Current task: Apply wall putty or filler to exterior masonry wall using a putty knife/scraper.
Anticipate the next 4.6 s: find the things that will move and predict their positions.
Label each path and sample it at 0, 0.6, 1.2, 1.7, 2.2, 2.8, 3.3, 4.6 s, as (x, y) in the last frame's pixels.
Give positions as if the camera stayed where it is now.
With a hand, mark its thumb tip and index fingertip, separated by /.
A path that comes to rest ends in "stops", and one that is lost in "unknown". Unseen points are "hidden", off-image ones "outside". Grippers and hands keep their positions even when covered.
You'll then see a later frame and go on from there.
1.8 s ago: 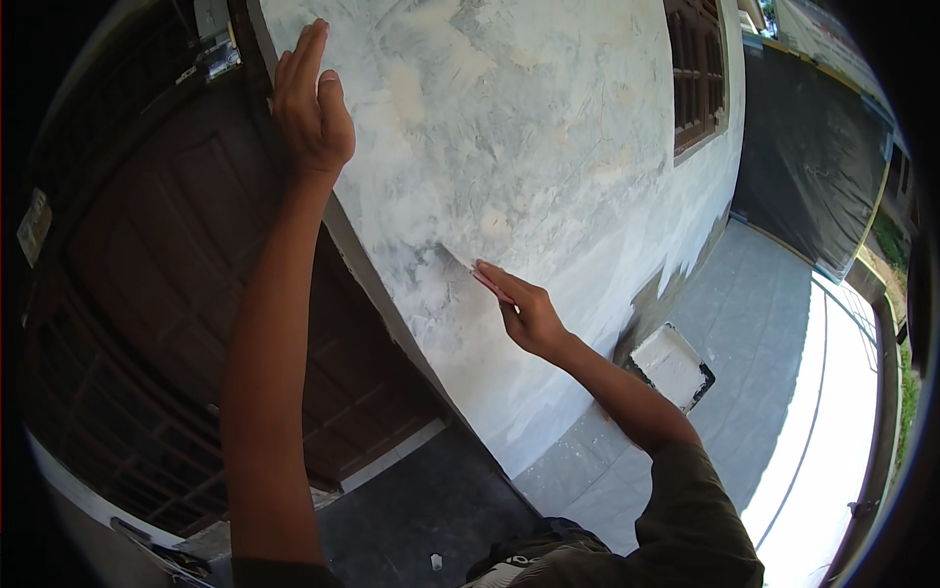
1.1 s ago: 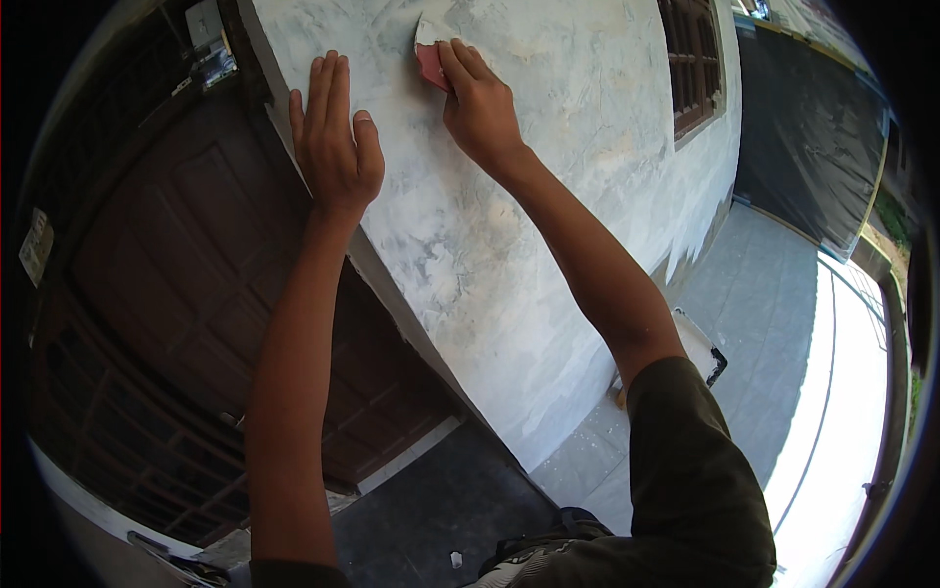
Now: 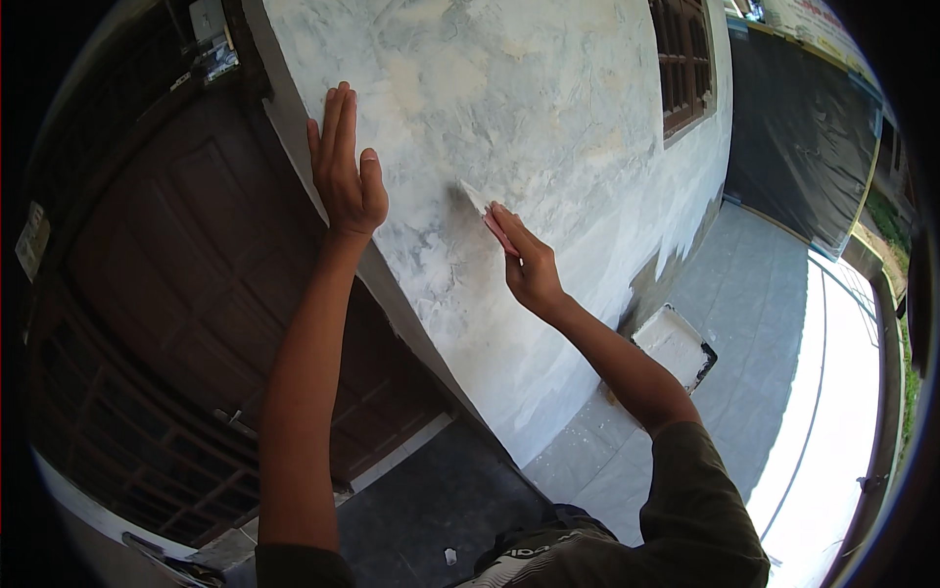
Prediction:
red-handled putty scraper: (485, 215) (397, 156) (418, 195) (504, 252) (409, 186) (419, 193) (512, 259) (409, 215)
left hand: (368, 147)/(352, 91) (358, 156)/(343, 94) (358, 153)/(347, 92) (365, 155)/(346, 96) (375, 200)/(327, 150) (366, 229)/(336, 177) (376, 230)/(336, 184) (312, 225)/(344, 184)
right hand: (511, 245)/(495, 207) (422, 185)/(405, 143) (443, 218)/(412, 185) (515, 276)/(507, 246) (436, 214)/(410, 177) (442, 217)/(419, 179) (517, 281)/(515, 253) (432, 238)/(404, 204)

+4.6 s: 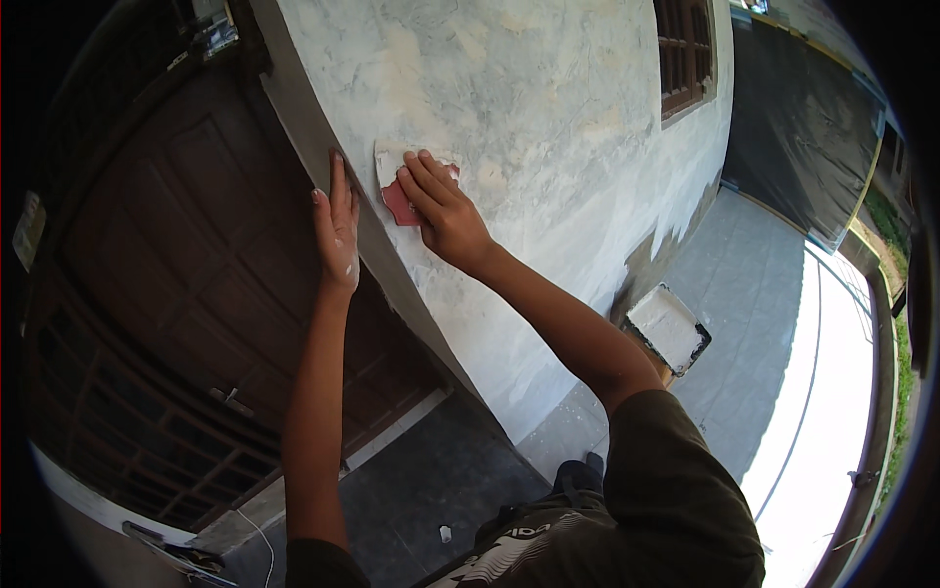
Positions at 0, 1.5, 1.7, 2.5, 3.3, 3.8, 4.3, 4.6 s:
red-handled putty scraper: (405, 182) (455, 278) (436, 170) (498, 204) (458, 211) (476, 316) (607, 247) (673, 255)
left hand: (309, 191)/(340, 151) (335, 216)/(347, 173) (330, 221)/(346, 177) (373, 235)/(358, 192) unknown
right hand: (428, 205)/(401, 171) (480, 303)/(460, 276) (461, 204)/(439, 167) (501, 224)/(504, 198) (474, 238)/(460, 204) (499, 338)/(479, 315) (608, 269)/(609, 242) (677, 275)/(674, 253)

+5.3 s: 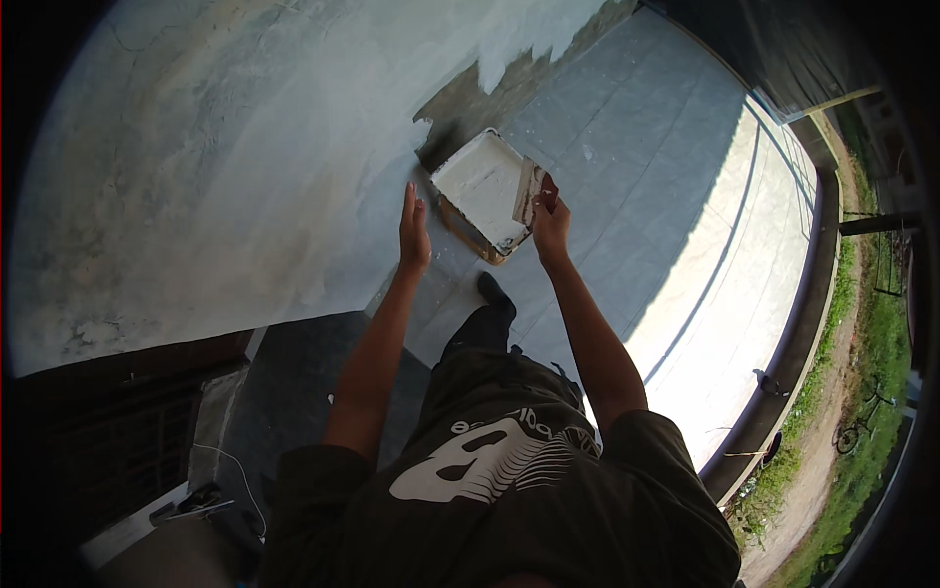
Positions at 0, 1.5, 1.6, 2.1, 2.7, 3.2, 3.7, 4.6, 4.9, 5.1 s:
red-handled putty scraper: (535, 194) (477, 211) (476, 211) (470, 219) (465, 216) (470, 215) (455, 207) (466, 216) (475, 220) (473, 203)
left hand: (424, 201)/(410, 183) (459, 228)/(448, 234) (457, 227)/(449, 234) (444, 226)/(441, 231) (441, 211)/(446, 219) (440, 214)/(445, 222) (442, 213)/(447, 219) (437, 219)/(448, 225) stops
right hand: (534, 195)/(533, 192) (480, 205)/(480, 199) (479, 206)/(479, 200) (475, 215)/(475, 209) (472, 212)/(469, 207) (474, 210)/(471, 204) (461, 209)/(457, 203) (474, 222)/(467, 215) (485, 223)/(481, 219) (479, 205)/(477, 201)

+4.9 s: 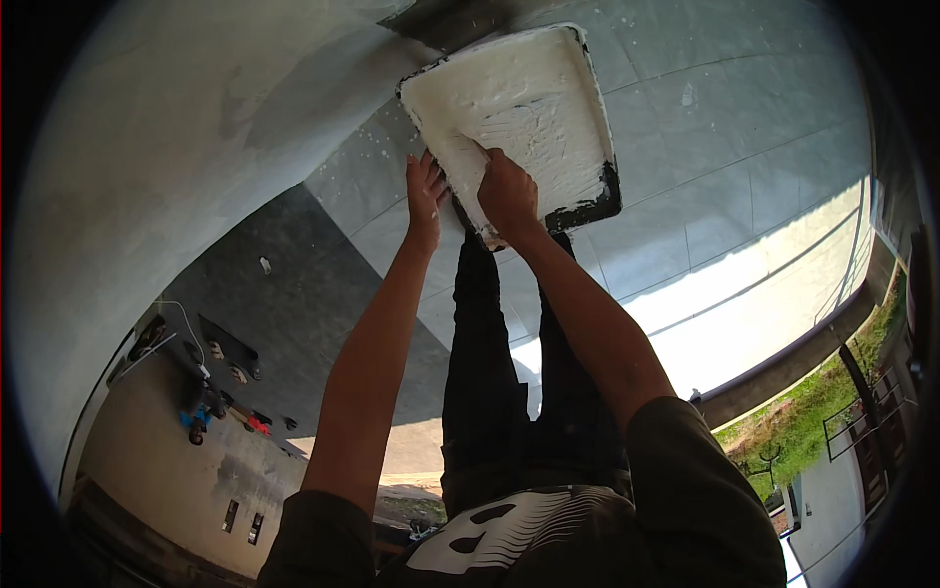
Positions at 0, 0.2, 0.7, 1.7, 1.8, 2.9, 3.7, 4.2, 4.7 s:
red-handled putty scraper: (476, 157) (483, 135) (456, 150) (477, 150) (475, 152) (491, 154) (449, 174) (491, 154) (510, 149)
right hand: (491, 172)/(488, 158) (492, 143)/(491, 131) (461, 156)/(463, 138) (482, 151)/(471, 133) (483, 151)/(475, 131) (495, 161)/(492, 145) (461, 181)/(461, 165) (497, 166)/(499, 154) (509, 161)/(515, 149)

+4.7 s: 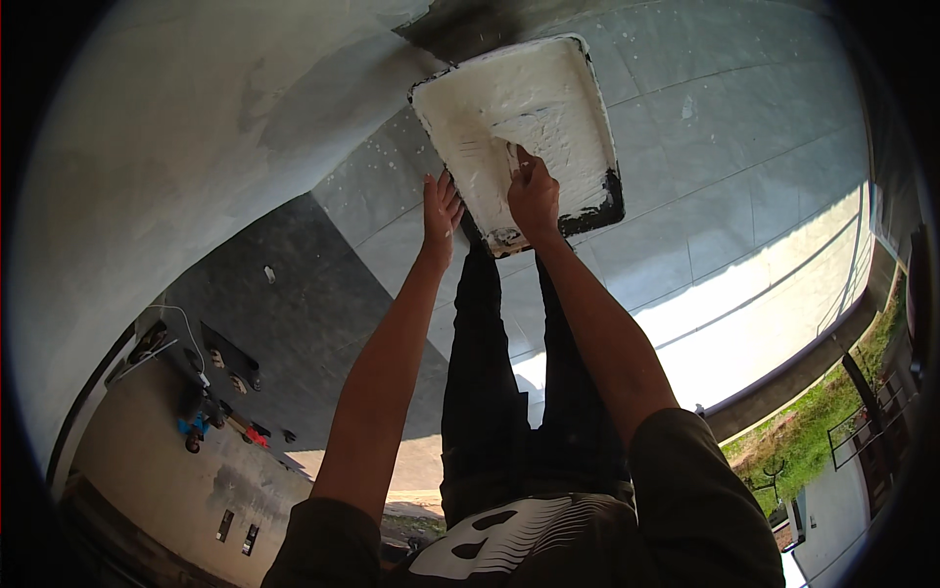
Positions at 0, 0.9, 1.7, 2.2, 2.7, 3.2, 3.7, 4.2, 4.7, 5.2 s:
red-handled putty scraper: (513, 159) (487, 163) (494, 163) (512, 166) (499, 145) (489, 182) (460, 184) (500, 171) (492, 160) (471, 143)
right hand: (511, 170)/(517, 159) (493, 175)/(500, 166) (500, 177)/(505, 169) (514, 179)/(522, 170) (500, 162)/(504, 152) (490, 201)/(481, 187) (474, 192)/(468, 178) (502, 175)/(505, 172) (499, 170)/(500, 167) (480, 153)/(472, 142)

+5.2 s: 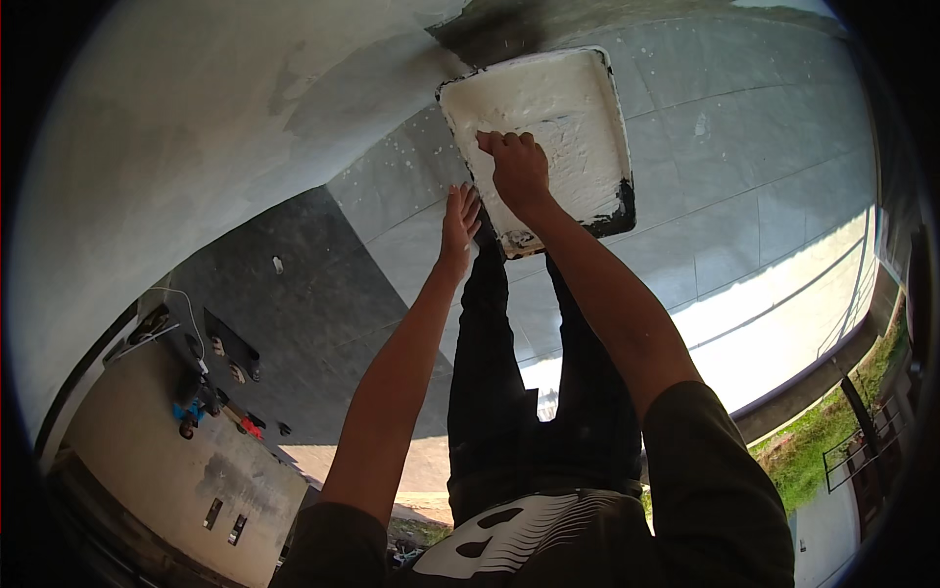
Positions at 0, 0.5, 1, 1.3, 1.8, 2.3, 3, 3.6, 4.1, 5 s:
red-handled putty scraper: (493, 144) (522, 173) (504, 179) (537, 172) (590, 156) (555, 202) hidden hidden hidden hidden
right hand: (501, 154)/(494, 143) (523, 175)/(526, 173) (504, 183)/(506, 175) (543, 176)/(542, 170) (599, 184)/(598, 164) (542, 231)/(553, 180) unknown

